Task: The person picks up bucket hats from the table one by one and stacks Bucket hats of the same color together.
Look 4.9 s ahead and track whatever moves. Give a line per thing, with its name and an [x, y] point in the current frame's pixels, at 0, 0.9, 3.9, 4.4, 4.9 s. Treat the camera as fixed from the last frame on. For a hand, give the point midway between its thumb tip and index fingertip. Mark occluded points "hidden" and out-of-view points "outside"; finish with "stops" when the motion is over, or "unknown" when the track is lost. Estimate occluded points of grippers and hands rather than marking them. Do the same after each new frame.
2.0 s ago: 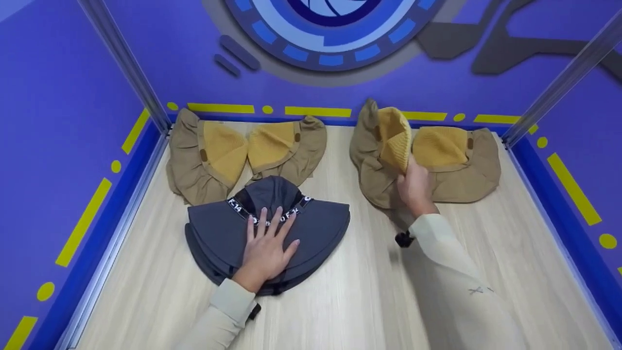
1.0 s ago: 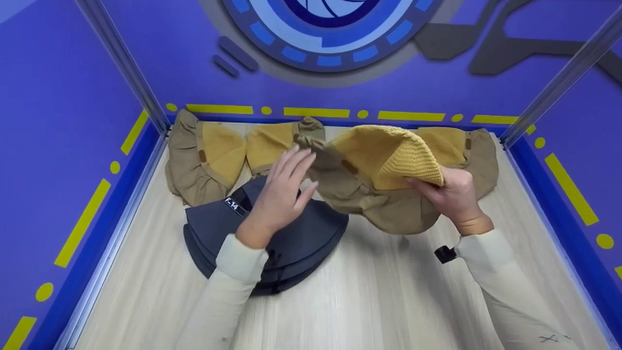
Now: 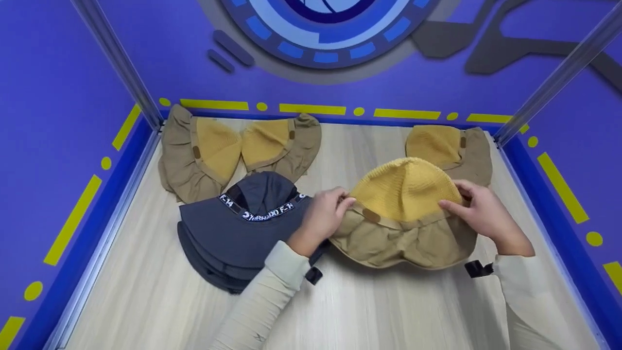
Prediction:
yellow and khaki bucket hat: [403, 214] [409, 237] [412, 246] stops
yellow and khaki bucket hat: [450, 154] [450, 154] hidden [424, 164] [424, 171]
left hand: [356, 203] [368, 236] [421, 261] [385, 192] [382, 185]
right hand: [443, 197] [442, 227] unknown

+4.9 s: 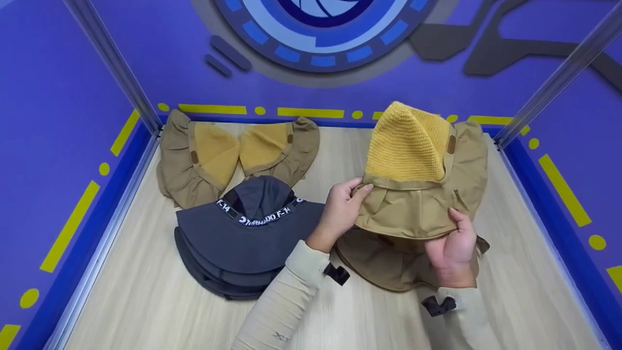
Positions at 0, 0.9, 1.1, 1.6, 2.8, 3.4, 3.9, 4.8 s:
yellow and khaki bucket hat: [420, 175] [425, 197] [425, 199] [421, 216] [416, 239] stops
left hand: [378, 189] [373, 198] [372, 200] [367, 212] [362, 226] [342, 201] [276, 160] [250, 164]
right hand: [448, 202] [484, 173] [485, 182] [479, 193] [420, 209] [394, 228] [393, 231] unknown

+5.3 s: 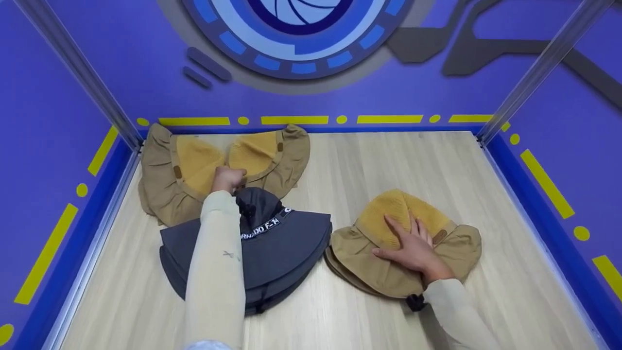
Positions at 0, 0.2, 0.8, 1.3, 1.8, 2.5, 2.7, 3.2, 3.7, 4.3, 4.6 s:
yellow and khaki bucket hat: [269, 158] [270, 158] [276, 159] [286, 148] [298, 129] [328, 166] [336, 179] [367, 214] [386, 208] [412, 227] [414, 238]
left hand: [247, 178] [240, 180] [255, 178] [271, 148] [282, 140] [301, 174] [308, 187] [329, 217] [340, 208] [370, 218] [378, 235]

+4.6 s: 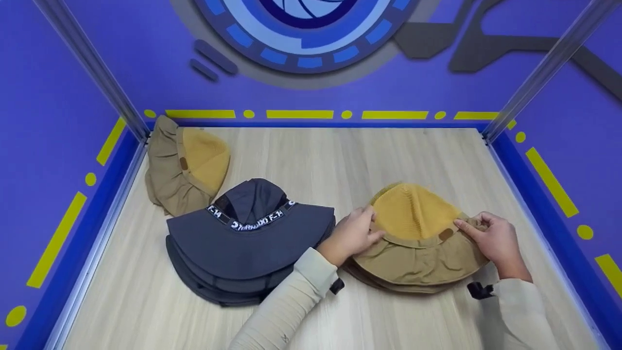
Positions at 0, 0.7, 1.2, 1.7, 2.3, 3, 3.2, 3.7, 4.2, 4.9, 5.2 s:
yellow and khaki bucket hat: [187, 165] [187, 165] [187, 165] [187, 165] [187, 165] [187, 165] [187, 165] [187, 165] [189, 162] [180, 126] [173, 113]
left hand: [381, 229] [378, 237] [376, 245] [343, 209] [194, 166] [166, 194] [165, 195] [167, 199] [182, 186] [178, 161] [180, 170]
right hand: [467, 230] [432, 212] [391, 225] stops

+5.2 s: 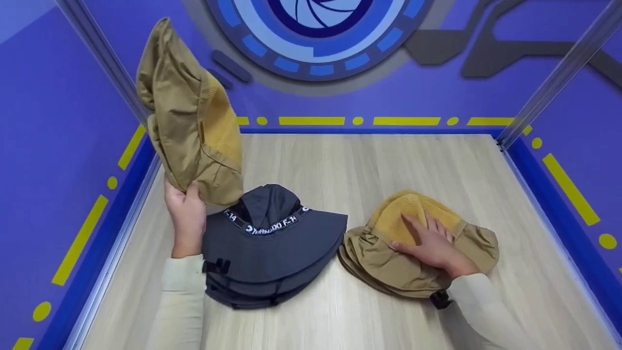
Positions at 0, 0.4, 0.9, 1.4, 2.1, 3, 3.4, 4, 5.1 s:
yellow and khaki bucket hat: [191, 119] [240, 140] [329, 182] [347, 189] [371, 215] [377, 223] [403, 214] [424, 232] [420, 239]
left hand: [196, 174] [247, 197] [319, 231] [337, 239] [301, 196] [322, 217] [353, 204] [377, 226] [372, 233]
right hand: [402, 231] [401, 218] [368, 221] [380, 224] [392, 236] [424, 224] [452, 198] [469, 212] [438, 215]

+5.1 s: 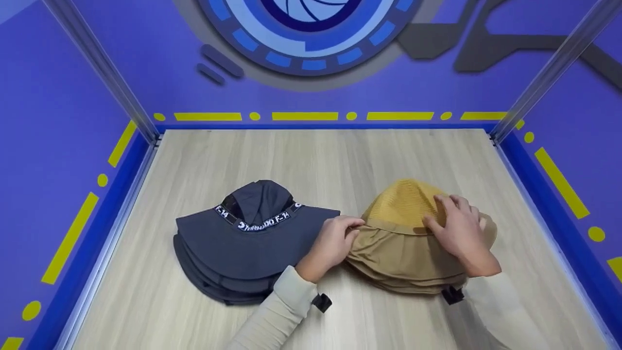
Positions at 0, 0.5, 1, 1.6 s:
yellow and khaki bucket hat: [412, 233] [415, 233] [413, 228] [412, 210]
left hand: [364, 229] [291, 235] [276, 232] unknown
right hand: [431, 210] [392, 236] [388, 231] [388, 211]

